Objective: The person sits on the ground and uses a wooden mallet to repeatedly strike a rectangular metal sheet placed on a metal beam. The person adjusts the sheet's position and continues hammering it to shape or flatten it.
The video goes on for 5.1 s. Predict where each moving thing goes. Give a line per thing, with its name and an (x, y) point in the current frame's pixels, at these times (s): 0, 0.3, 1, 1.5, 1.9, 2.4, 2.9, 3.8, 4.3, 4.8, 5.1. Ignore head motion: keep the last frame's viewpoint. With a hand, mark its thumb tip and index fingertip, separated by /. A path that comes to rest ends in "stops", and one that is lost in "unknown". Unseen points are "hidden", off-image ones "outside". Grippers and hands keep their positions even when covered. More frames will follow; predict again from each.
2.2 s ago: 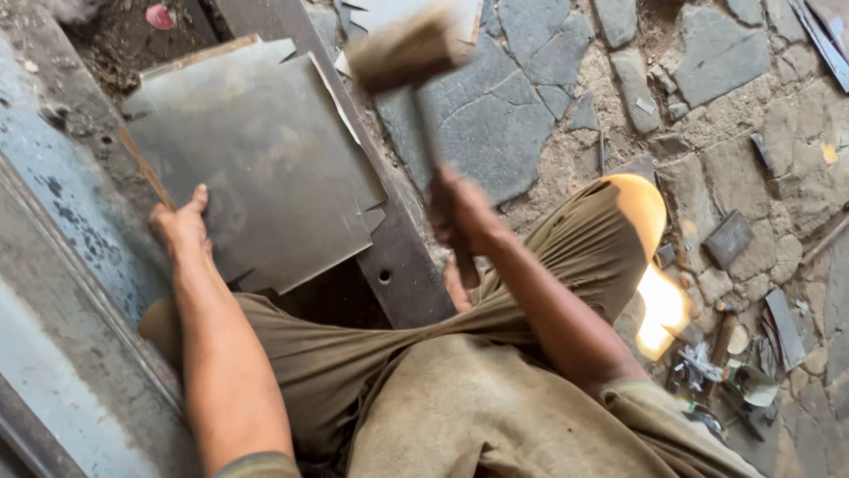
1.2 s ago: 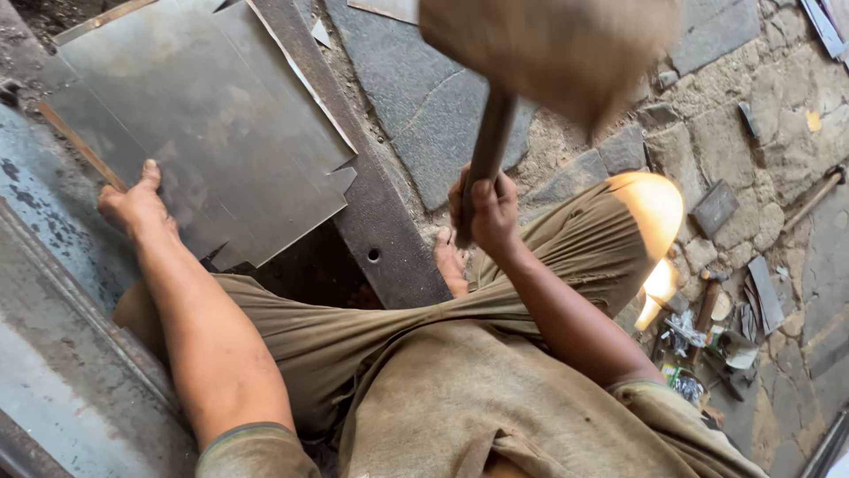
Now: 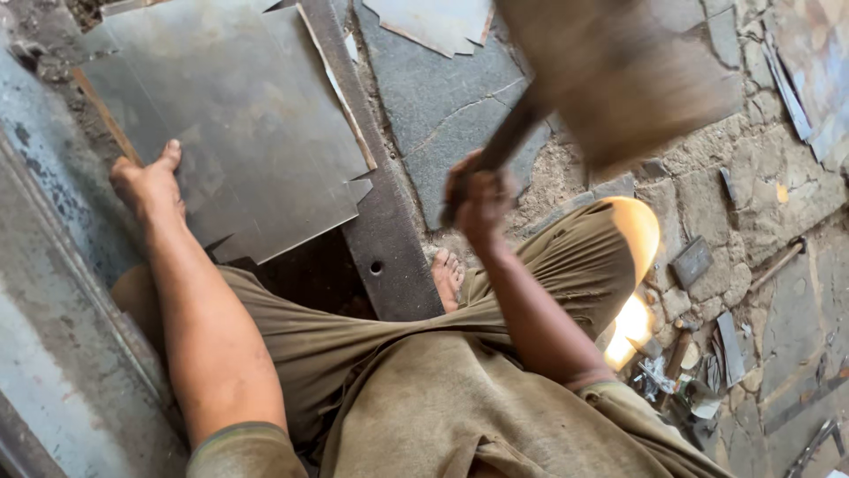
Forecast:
wooden mallet: (564, 93) (454, 45) (359, 21) (385, 11) (410, 14) (393, 104) (413, 78) (417, 166) (427, 157) (367, 152) (394, 141)
notched rectangular metal sheet: (223, 127) (235, 129) (243, 133) (243, 133) (241, 131) (240, 127) (235, 123) (214, 113) stops
left hand: (177, 133)/(128, 145) (188, 132)/(144, 141) (195, 139)/(164, 142) (193, 136)/(150, 144) (193, 135)/(149, 145) (187, 136)/(153, 142) (184, 132)/(139, 143) (165, 132)/(117, 155) (167, 123)/(117, 149) (173, 119)/(117, 146) (171, 122)/(128, 146)
right hand: (446, 155)/(435, 170) (439, 146)/(427, 161) (400, 118)/(403, 140) (391, 78)/(391, 95) (407, 78)/(398, 95) (411, 157)/(412, 180) (437, 184)/(430, 203) (437, 215)/(442, 230) (438, 210)/(438, 222) (406, 212)/(416, 220) (430, 207)/(429, 220)

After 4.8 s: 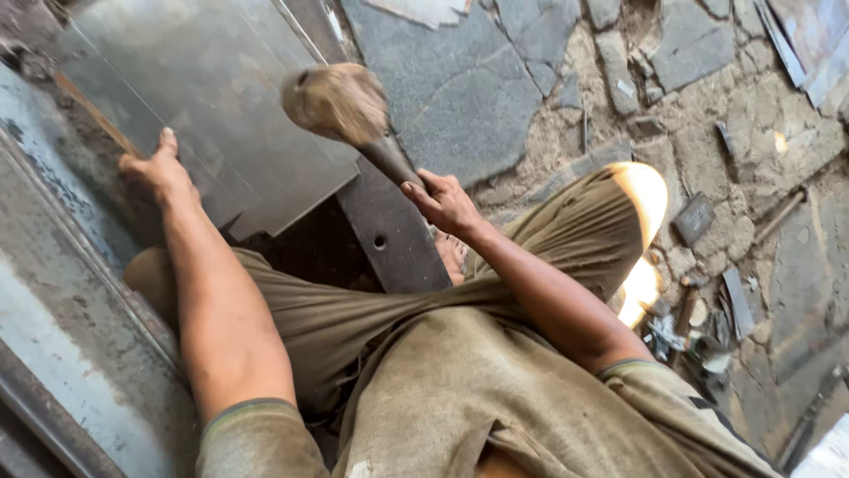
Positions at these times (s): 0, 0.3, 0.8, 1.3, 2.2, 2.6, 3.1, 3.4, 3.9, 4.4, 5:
wooden mallet: (361, 130) (387, 118) (366, 157) (361, 132) outside outside outside outside outside (421, 76) (401, 175)
notched rectangular metal sheet: (210, 106) (209, 104) (208, 103) (217, 98) (255, 144) (267, 144) (278, 134) (300, 131) (298, 137) (291, 141) outside
left hand: (164, 110)/(112, 141) (163, 113)/(123, 141) (163, 114)/(119, 146) (164, 110)/(110, 144) (187, 114)/(146, 148) (199, 115)/(165, 149) (213, 105)/(173, 135) (240, 99)/(203, 125) (238, 95)/(194, 123) (227, 110)/(196, 132) (302, 45)/(254, 22)
right hand: (404, 188)/(415, 197) (427, 181)/(428, 195) (417, 203)/(428, 208) (417, 195)/(430, 207) (442, 96)/(434, 102) (349, 43)/(361, 66) (347, 41)/(363, 62) (345, 16)/(354, 37) (335, 37)/(350, 59) (434, 113)/(454, 113) outside

